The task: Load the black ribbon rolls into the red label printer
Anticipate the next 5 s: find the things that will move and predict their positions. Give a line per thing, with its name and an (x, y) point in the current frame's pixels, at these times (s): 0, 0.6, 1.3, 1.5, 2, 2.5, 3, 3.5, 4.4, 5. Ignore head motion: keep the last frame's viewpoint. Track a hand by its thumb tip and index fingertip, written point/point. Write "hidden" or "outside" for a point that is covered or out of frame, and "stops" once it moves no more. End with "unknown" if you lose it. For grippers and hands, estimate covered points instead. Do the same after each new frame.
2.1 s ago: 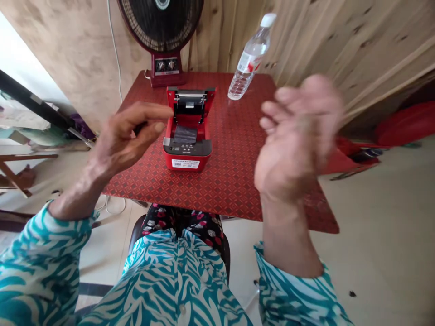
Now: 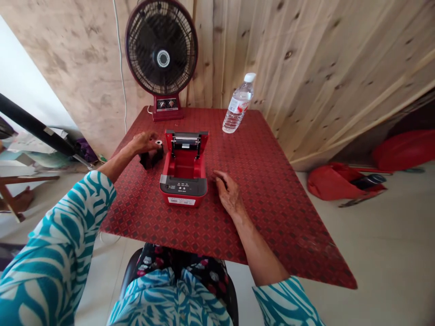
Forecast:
black ribbon roll with white core: (135, 152) (132, 151) (183, 166) (182, 167) (186, 174) (184, 172) stops
left hand: (156, 143)/(156, 138) (134, 146)/(131, 144) (182, 170)/(188, 165) (182, 169)/(187, 172) (184, 178)/(186, 176) (187, 193)/(189, 193) (181, 202)/(192, 193) (177, 194)/(174, 175) (164, 177)/(165, 169) (164, 180)/(164, 167)
right hand: (217, 178)/(211, 172) (216, 177)/(210, 172) (215, 177)/(208, 172) (215, 177)/(208, 172) (215, 177)/(208, 173) (216, 176)/(211, 170) (217, 145)/(205, 146) (203, 172)/(204, 163) (206, 175)/(200, 165) (207, 175)/(203, 169)

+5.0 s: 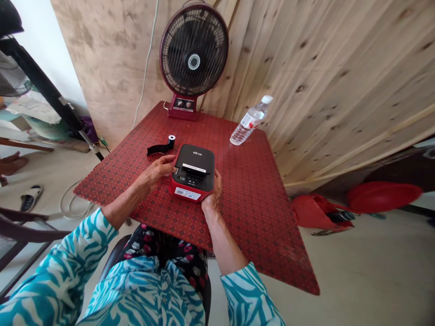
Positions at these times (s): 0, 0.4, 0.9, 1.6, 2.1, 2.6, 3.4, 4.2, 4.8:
black ribbon roll with white core: (171, 142) (171, 142) (171, 142) (171, 142) (171, 142) (171, 142) (169, 140) (196, 159) (194, 163)
black ribbon roll with white core: (194, 167) (194, 167) (194, 167) (194, 166) (168, 135) (152, 142) stops
left hand: (176, 170)/(176, 158) (176, 171)/(177, 160) (175, 170)/(178, 160) (192, 170)/(200, 167) (172, 144)/(177, 131) (153, 143)/(155, 135) (166, 141)/(173, 137) (192, 161)/(198, 151) (185, 164)/(192, 159)

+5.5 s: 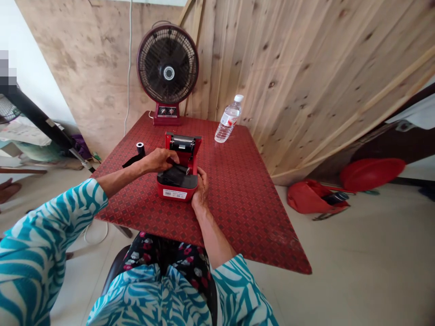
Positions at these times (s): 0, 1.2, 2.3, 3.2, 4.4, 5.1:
left hand: (169, 166)/(178, 165) (181, 172)/(182, 173) (174, 194)/(181, 190) (156, 172)/(163, 166) (162, 174)/(166, 161) (173, 159)/(180, 157)
right hand: (198, 174)/(195, 168) (198, 174)/(195, 168) (200, 157)/(194, 160) (196, 167)/(198, 159) (199, 172)/(196, 166) (199, 172)/(194, 165)

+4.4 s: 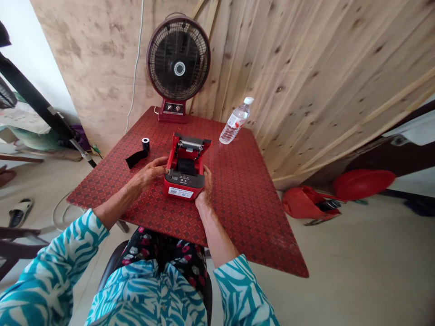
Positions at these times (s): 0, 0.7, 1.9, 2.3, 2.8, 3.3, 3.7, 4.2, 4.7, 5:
black ribbon roll with white core: (186, 167) (185, 166) (183, 168) (182, 164) (183, 165) (184, 165) (184, 165) (158, 121) (164, 138) (164, 138)
left hand: (168, 172)/(171, 159) (180, 158)/(186, 156) (182, 160)/(186, 161) (176, 165)/(177, 170) (179, 160)/(179, 161) (181, 161)/(184, 164) (180, 166)/(188, 167) (158, 125)/(159, 119) (162, 142)/(164, 138) (145, 138)/(149, 134)

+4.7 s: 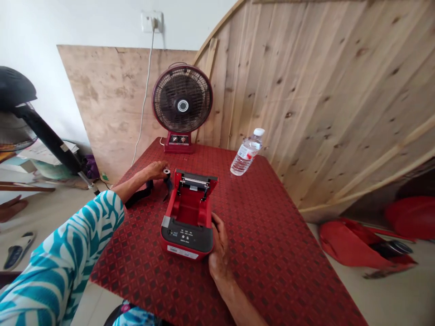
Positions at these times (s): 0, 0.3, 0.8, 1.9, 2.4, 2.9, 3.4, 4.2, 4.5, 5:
black ribbon roll with white core: (150, 185) (150, 185) (147, 184) (187, 210) (192, 214) (190, 217) hidden hidden hidden hidden
left hand: (166, 177)/(168, 173) (147, 175)/(152, 168) (149, 185)/(148, 181) (191, 210)/(193, 207) (183, 236)/(186, 226) (178, 251)/(182, 249) (178, 257)/(182, 252) (165, 234)/(172, 213) (161, 213)/(164, 198) (166, 214)/(171, 195)
right hand: (213, 223)/(208, 213) (212, 223)/(209, 213) (211, 222)/(207, 211) (210, 221)/(205, 209) (210, 221)/(206, 210) (214, 216)/(210, 205) (221, 199)/(206, 199) (213, 217)/(208, 204) stops

